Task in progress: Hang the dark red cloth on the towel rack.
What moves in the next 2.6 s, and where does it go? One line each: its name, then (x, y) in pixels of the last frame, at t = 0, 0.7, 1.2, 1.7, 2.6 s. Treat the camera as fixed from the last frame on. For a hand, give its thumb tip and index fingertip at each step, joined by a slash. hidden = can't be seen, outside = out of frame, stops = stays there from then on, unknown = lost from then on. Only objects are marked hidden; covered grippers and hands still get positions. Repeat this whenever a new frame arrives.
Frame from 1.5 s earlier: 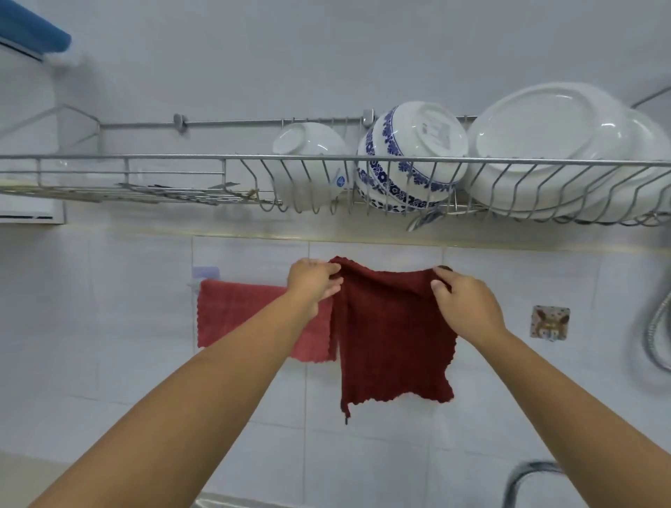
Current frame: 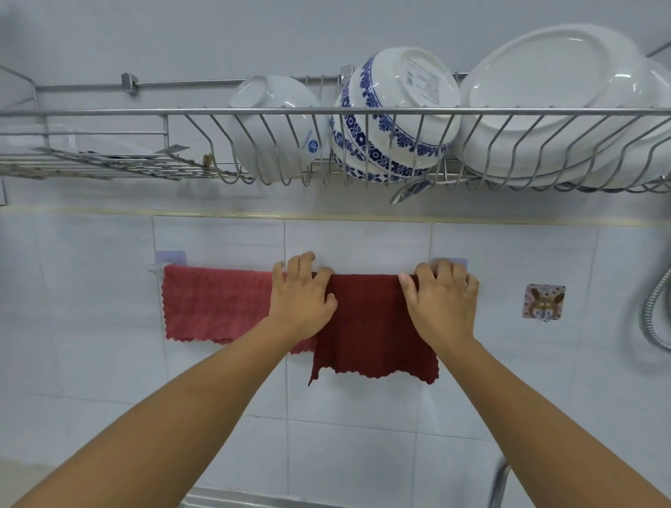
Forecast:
dark red cloth: (373, 325) (356, 316) (360, 317) (369, 312) (368, 317)
left hand: (331, 291)/(327, 268) (286, 256)/(289, 267) (286, 258)/(281, 260) (305, 259)/(307, 258) (331, 296)/(324, 266)
right hand: (408, 277)/(424, 280) (419, 282)/(429, 280) (424, 275)/(433, 281) (426, 292)/(432, 283) (418, 305)/(424, 273)

